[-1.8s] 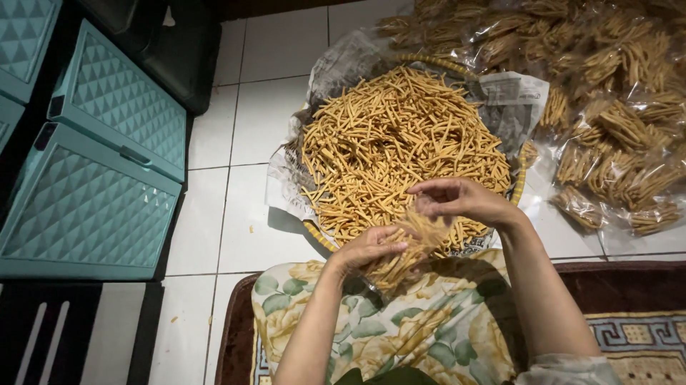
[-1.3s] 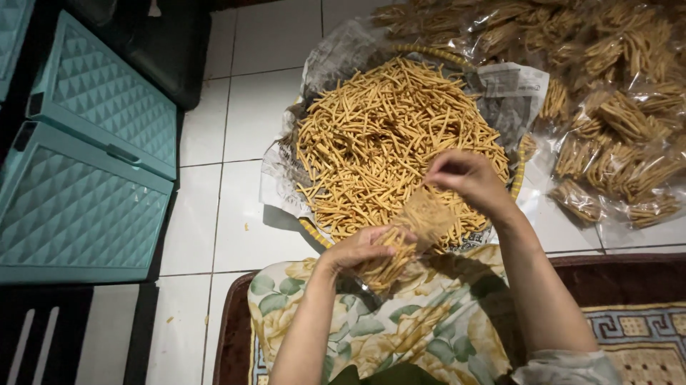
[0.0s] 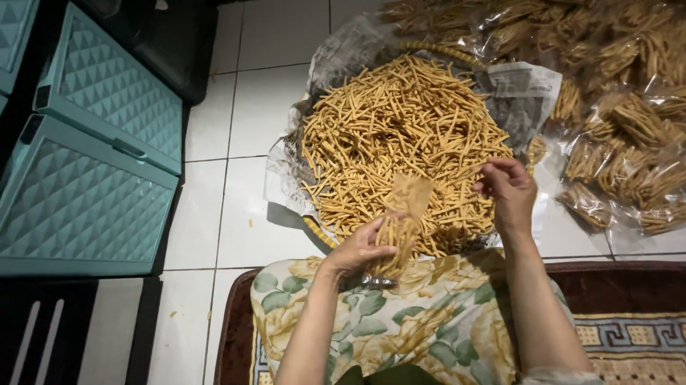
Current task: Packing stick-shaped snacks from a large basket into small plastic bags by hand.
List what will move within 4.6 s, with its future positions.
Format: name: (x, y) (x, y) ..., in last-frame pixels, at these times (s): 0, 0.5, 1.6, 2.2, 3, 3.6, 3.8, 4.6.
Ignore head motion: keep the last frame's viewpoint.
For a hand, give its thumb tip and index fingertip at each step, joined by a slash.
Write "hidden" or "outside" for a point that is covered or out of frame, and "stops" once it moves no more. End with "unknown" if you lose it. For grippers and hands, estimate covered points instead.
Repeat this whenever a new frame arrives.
clear plastic bag filled with snack sticks: (397, 233) (403, 236) (392, 251) (401, 239) (424, 238) (592, 89) hidden hidden
single yellow snack stick: (477, 182) (439, 181) hidden hidden hidden hidden hidden hidden
left hand: (400, 254)/(404, 214) (404, 252)/(410, 215) (396, 242)/(403, 218) (410, 238)/(414, 226) (419, 256)/(419, 239) (371, 225)/(378, 217) (370, 221)/(378, 212) (401, 243)/(406, 230)
right hand: (487, 167)/(491, 160) (450, 173)/(450, 166) (414, 224)/(409, 221) (417, 200)/(416, 201) (441, 211)/(429, 222) (667, 68)/(630, 102) (683, 34)/(644, 40) (532, 230)/(531, 237)

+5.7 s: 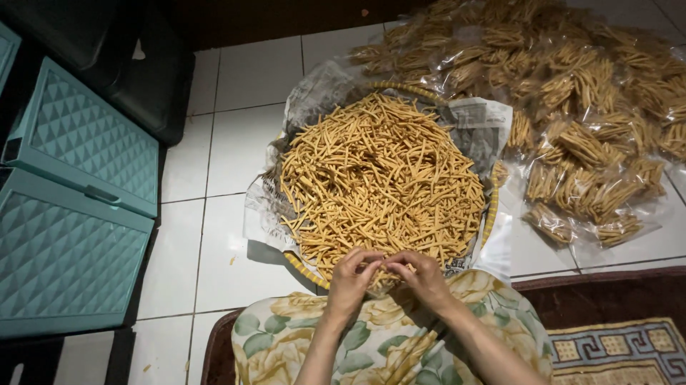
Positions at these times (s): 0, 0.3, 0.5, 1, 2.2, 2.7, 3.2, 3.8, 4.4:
empty clear plastic bag: (384, 280) (382, 282) (383, 282) (381, 287) (376, 292) (385, 293) (380, 294) (391, 297) (379, 270)
left hand: (379, 265)/(382, 258) (381, 263)/(377, 267) (379, 263)/(372, 272) (381, 271)/(378, 268) (378, 275)/(381, 275) (383, 277)/(383, 284) (377, 277)/(378, 274) (382, 290)/(379, 287) (360, 265)/(366, 260)
right hand: (390, 269)/(387, 263) (384, 276)/(381, 270) (386, 273)/(385, 272) (385, 277)/(386, 274) (380, 285)/(385, 286) (385, 281)/(393, 285) (385, 284)/(383, 276) (388, 286)/(399, 284) (387, 243)/(380, 226)

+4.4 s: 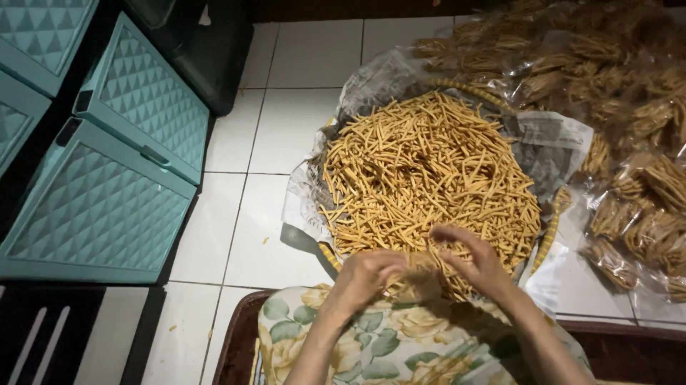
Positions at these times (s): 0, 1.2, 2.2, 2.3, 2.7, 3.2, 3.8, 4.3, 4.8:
empty clear plastic bag: (414, 276) (363, 211) (364, 218) (368, 217) (380, 225) (407, 225) (423, 206) (426, 195) (456, 205)
handful of yellow snack sticks: hidden hidden (437, 188) (443, 201) (457, 232) (431, 233) stops
left hand: (403, 271)/(410, 266) (345, 232)/(344, 215) (343, 236)/(345, 219) (344, 237)/(346, 219) (354, 240)/(355, 222) (383, 234)/(386, 215) (400, 214)/(405, 199) (398, 195)/(412, 189) (437, 188)/(448, 202)
right hand: (437, 254)/(432, 234) (406, 157)/(395, 138) (426, 179)/(445, 164) (434, 189)/(459, 179) (446, 227)/(451, 210) (447, 264)/(443, 224) (428, 250)/(438, 240) (421, 252)/(418, 239) (417, 247)/(415, 230)

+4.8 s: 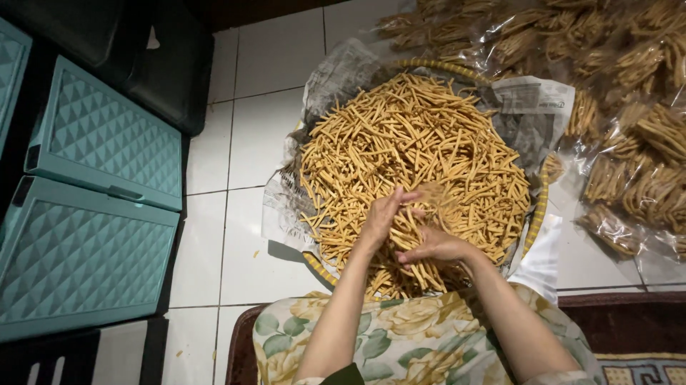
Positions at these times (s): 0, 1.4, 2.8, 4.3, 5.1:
empty clear plastic bag: (429, 200) (409, 182) (433, 188) (397, 183) (375, 193)
handful of yellow snack sticks: (407, 231) (448, 212) (409, 234) (412, 226) (422, 238)
left hand: (404, 186)/(422, 196) (392, 215)/(387, 198) (404, 202)/(415, 208) (390, 224)/(399, 202) (394, 230)/(408, 213)
right hand: (393, 250)/(393, 230) (441, 193)/(443, 190) (404, 260)/(400, 242) (409, 248)/(409, 232) (418, 241)/(411, 223)

